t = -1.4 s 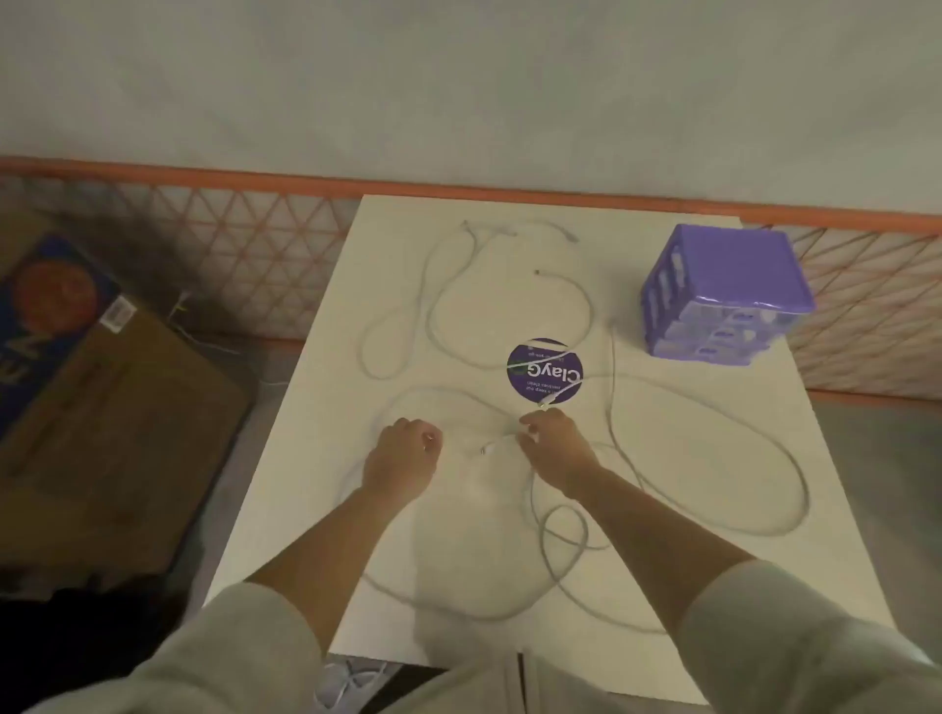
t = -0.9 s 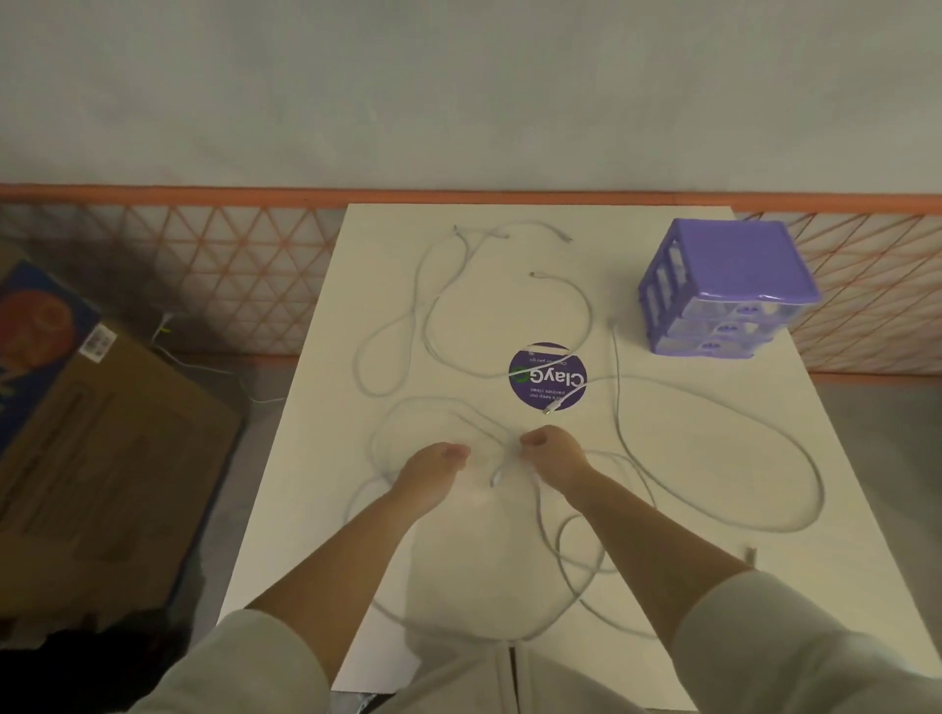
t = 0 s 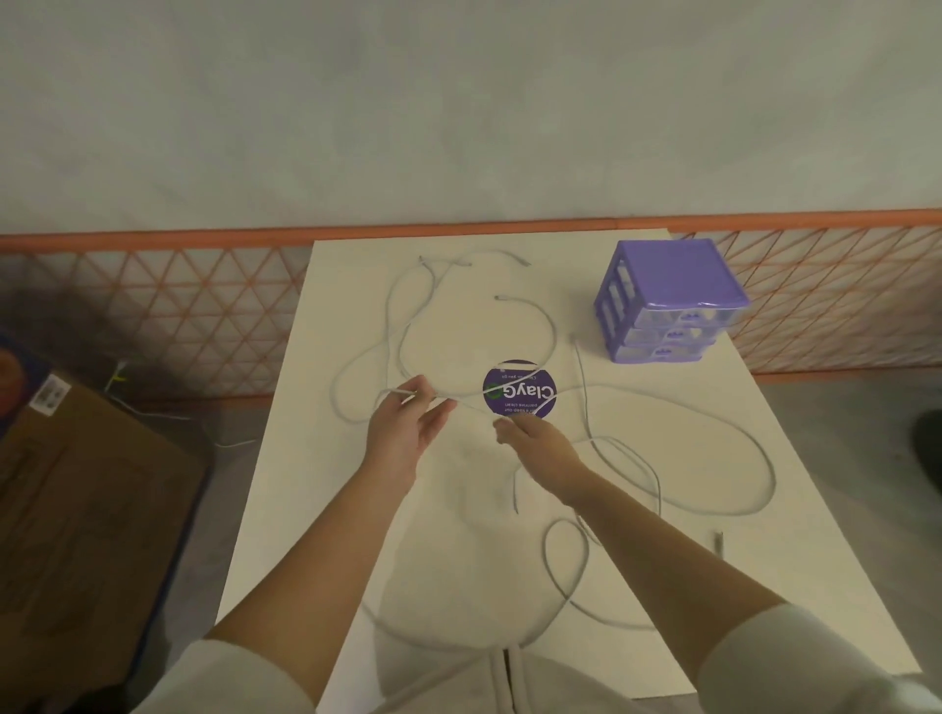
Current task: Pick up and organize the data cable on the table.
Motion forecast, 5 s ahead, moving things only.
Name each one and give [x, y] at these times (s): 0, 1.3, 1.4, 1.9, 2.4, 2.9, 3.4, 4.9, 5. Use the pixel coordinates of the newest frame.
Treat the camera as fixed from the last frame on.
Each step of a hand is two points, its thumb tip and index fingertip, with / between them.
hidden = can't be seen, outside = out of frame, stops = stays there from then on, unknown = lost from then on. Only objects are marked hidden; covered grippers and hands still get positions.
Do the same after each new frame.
thin white data cable: [478, 408] [495, 436] [520, 430] [551, 451] [561, 423] [584, 409] [576, 398] [607, 410] [603, 408]
left hand: [430, 384]/[430, 383] [327, 376]/[354, 370] [306, 378]/[333, 372] [388, 401]/[406, 406] [559, 428]/[554, 446] [553, 400]/[544, 415] [513, 390]/[511, 410] [596, 402]/[587, 419] [592, 400]/[591, 412]
right hand: [500, 423]/[501, 442] [513, 426]/[526, 457] [554, 406]/[579, 456] [583, 425]/[584, 443] [565, 413]/[564, 433] [634, 419]/[650, 447] [697, 419]/[725, 453] [653, 424]/[636, 416] [627, 424]/[610, 418]

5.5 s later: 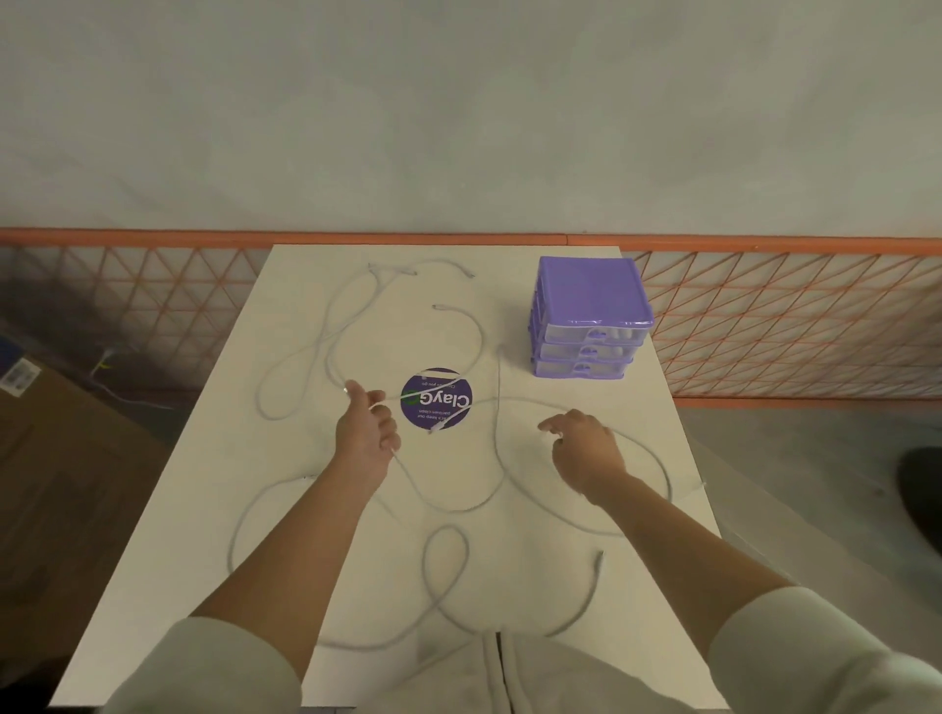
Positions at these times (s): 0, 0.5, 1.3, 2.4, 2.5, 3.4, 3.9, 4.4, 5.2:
thin white data cable: [478, 505] [462, 443] [475, 454] [449, 465] [449, 460] [411, 455] [398, 426] [414, 428] [420, 434]
white data cable: [668, 487] [668, 487] [668, 487] [654, 473] [647, 473] [614, 463] [607, 462] [606, 451] [606, 441]
left hand: [352, 380]/[385, 399] [285, 397]/[296, 391] [267, 424]/[287, 414] [287, 388]/[311, 383] [294, 384]/[318, 378] [310, 360]/[332, 348] [292, 365]/[300, 373] [284, 382]/[284, 383] [276, 390]/[274, 388]
right hand: [566, 441]/[541, 427] [481, 422]/[497, 468] [573, 431]/[583, 466] [462, 409]/[464, 427] [460, 396]/[456, 410] [392, 416]/[379, 423] [386, 406]/[423, 420] [450, 417]/[468, 411] [458, 423]/[475, 447]

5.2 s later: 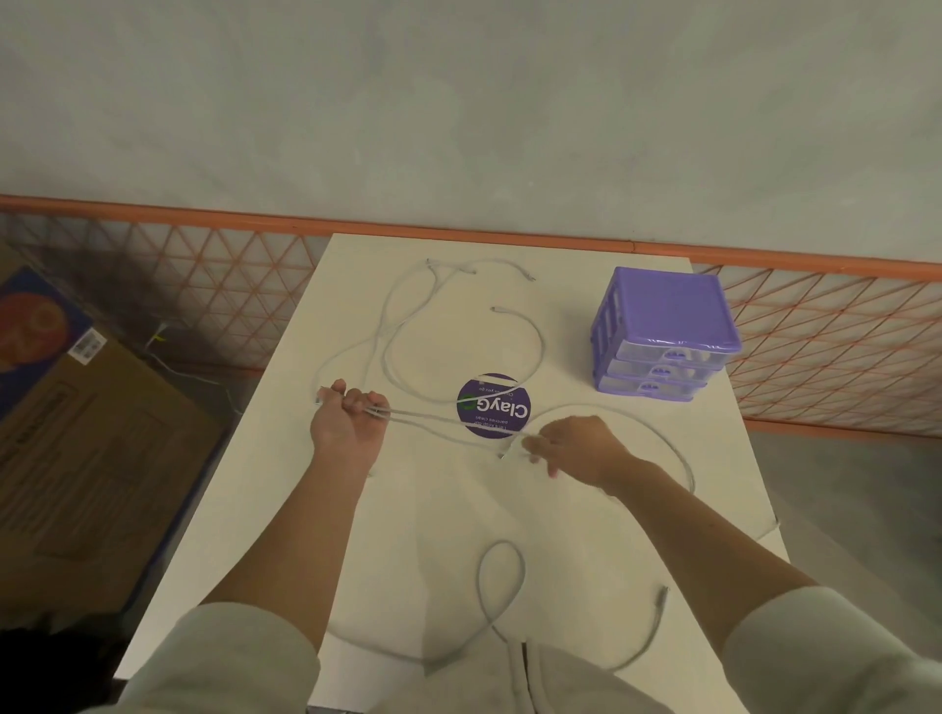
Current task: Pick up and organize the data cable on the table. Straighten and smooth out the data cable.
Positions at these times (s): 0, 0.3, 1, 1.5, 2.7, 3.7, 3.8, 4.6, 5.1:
thin white data cable: [486, 446] [497, 443] [510, 477] [528, 507] [582, 431] [576, 438] [573, 442] [580, 417] [620, 455]
white data cable: [689, 476] [650, 436] [571, 445] [585, 440] [622, 438] [615, 442] [611, 447] [596, 419] [630, 456]
left hand: [343, 388]/[344, 387] [315, 392]/[321, 390] [443, 368]/[444, 377] [578, 437]/[562, 465] [498, 416]/[488, 428] [488, 422]/[479, 440] [490, 424]/[479, 442] [575, 412]/[552, 424] [616, 450]/[601, 458]
right hand: [526, 439]/[540, 464] [571, 423]/[596, 465] [585, 431]/[587, 457] [581, 423]/[591, 455] [734, 451]/[728, 467] [747, 451]/[742, 452] [739, 463]/[738, 470] [591, 419]/[573, 412] [635, 445]/[648, 479]

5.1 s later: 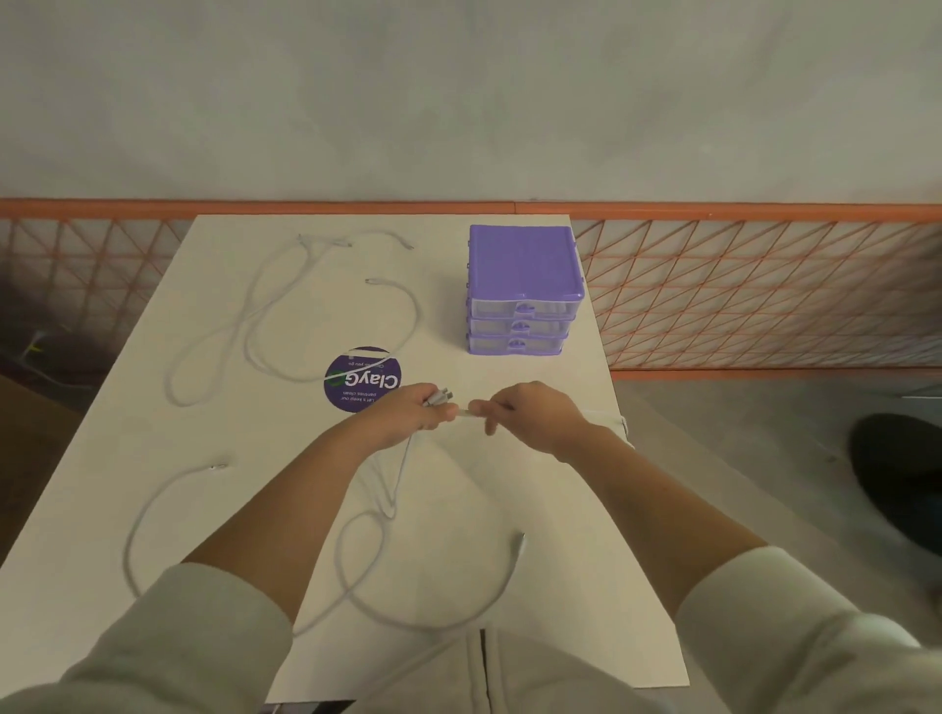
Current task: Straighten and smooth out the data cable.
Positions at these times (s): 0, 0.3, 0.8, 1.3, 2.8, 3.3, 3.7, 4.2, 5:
thin white data cable: [462, 412] [477, 417] [439, 472] [445, 391] [431, 419] [426, 441] [411, 472] [381, 520] [383, 535]
white data cable: [462, 412] [477, 417] [440, 481] [445, 391] [431, 419] [426, 441] [411, 472] [381, 520] [380, 528]
left hand: [459, 408]/[443, 417] [455, 383]/[457, 402] [273, 322]/[295, 347] [249, 312]/[263, 333] [181, 412]/[200, 416] [197, 446]/[207, 434] [170, 435]/[191, 447] [138, 474]/[159, 485] [155, 519]/[151, 539]
right hand: [472, 400]/[493, 433] [505, 392]/[521, 423] [499, 390]/[490, 405] [310, 395]/[317, 399] [559, 379]/[576, 427] [568, 413]/[576, 427] [540, 451]/[550, 467] [416, 509]/[408, 508] [427, 457]/[432, 450]

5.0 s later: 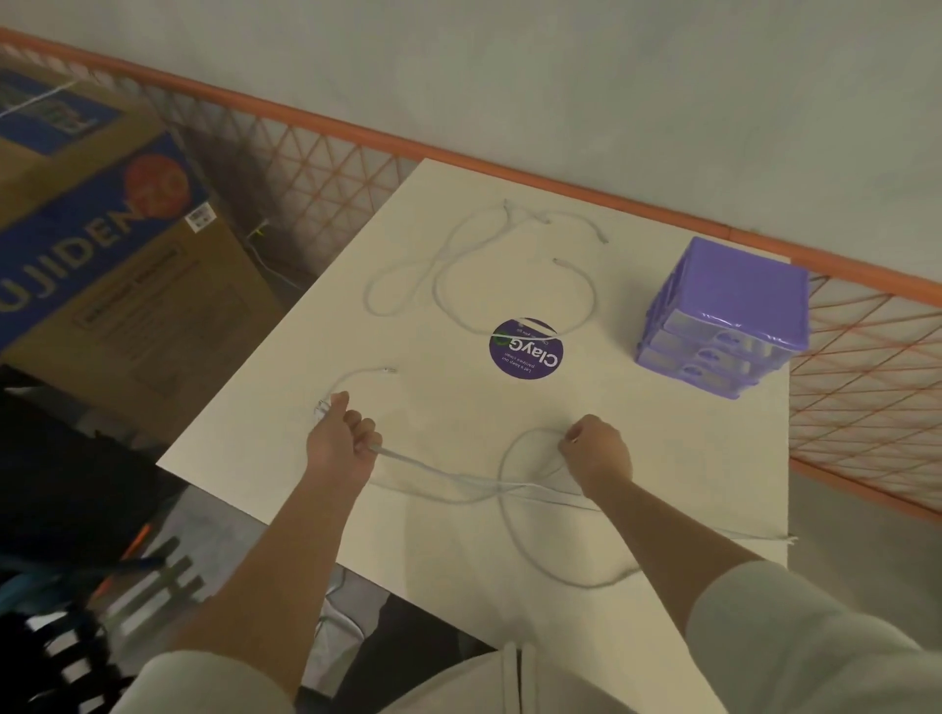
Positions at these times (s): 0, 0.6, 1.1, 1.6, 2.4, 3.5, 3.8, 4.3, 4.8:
thin white data cable: [515, 493] [436, 488] [483, 492] [526, 463] [496, 451] [537, 388] [527, 400] [539, 400] [527, 450]
white data cable: [515, 486] [436, 488] [482, 482] [527, 460] [496, 448] [537, 388] [527, 400] [538, 405] [527, 450]
thick light grey data cable: [493, 496] [481, 442] [474, 421] [494, 416] [585, 412] [607, 380] [587, 401] [621, 376] [630, 387]
left hand: [348, 394]/[345, 409] [321, 421]/[339, 429] [347, 405]/[369, 408] [371, 340]/[382, 331] [429, 304]/[454, 298] [350, 297]/[372, 302] [337, 317]/[361, 318] [406, 268]/[407, 289] [597, 394]/[587, 404]
right hand: [568, 442]/[573, 439] [409, 481]/[414, 477] [408, 395]/[406, 401] [548, 416]/[545, 430] [470, 378]/[465, 378] [599, 388]/[606, 419] [593, 420]/[582, 438] [620, 388]/[613, 427] [602, 370]/[608, 413]

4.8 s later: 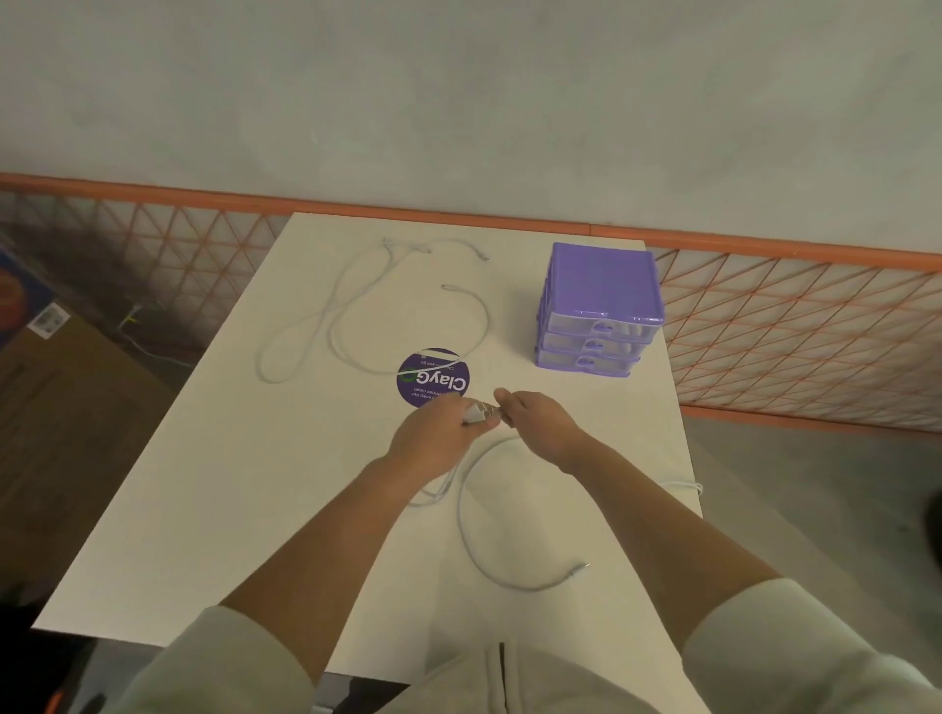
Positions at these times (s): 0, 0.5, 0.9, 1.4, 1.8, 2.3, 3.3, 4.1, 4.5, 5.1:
thin white data cable: [446, 483] [511, 397] [516, 418] [501, 407] [491, 407] [499, 394] [488, 389] [507, 389] [515, 400] [469, 446]
white data cable: [446, 483] [511, 397] [516, 418] [501, 407] [491, 407] [499, 394] [488, 389] [507, 389] [515, 400] [469, 446]
thick light grey data cable: [496, 411] [522, 399] [531, 420] [523, 412] [512, 412] [519, 396] [501, 410] [520, 392] [515, 400] [469, 446]
left hand: [496, 411]/[492, 422] [495, 390]/[483, 414] [478, 391]/[475, 417] [426, 373]/[429, 399] [400, 374]/[406, 399] [391, 375]/[397, 399] [424, 358]/[426, 382] [476, 366]/[471, 388] [497, 379]/[492, 406] [354, 314]/[355, 357]
right hand: [498, 386]/[511, 425] [553, 426]/[542, 429] [587, 435]/[626, 453] [627, 447]/[624, 455] [655, 450]/[639, 450] [666, 387]/[683, 421] [538, 389]/[529, 349] [593, 384]/[604, 413] [544, 386]/[541, 413] [570, 397]/[566, 397]

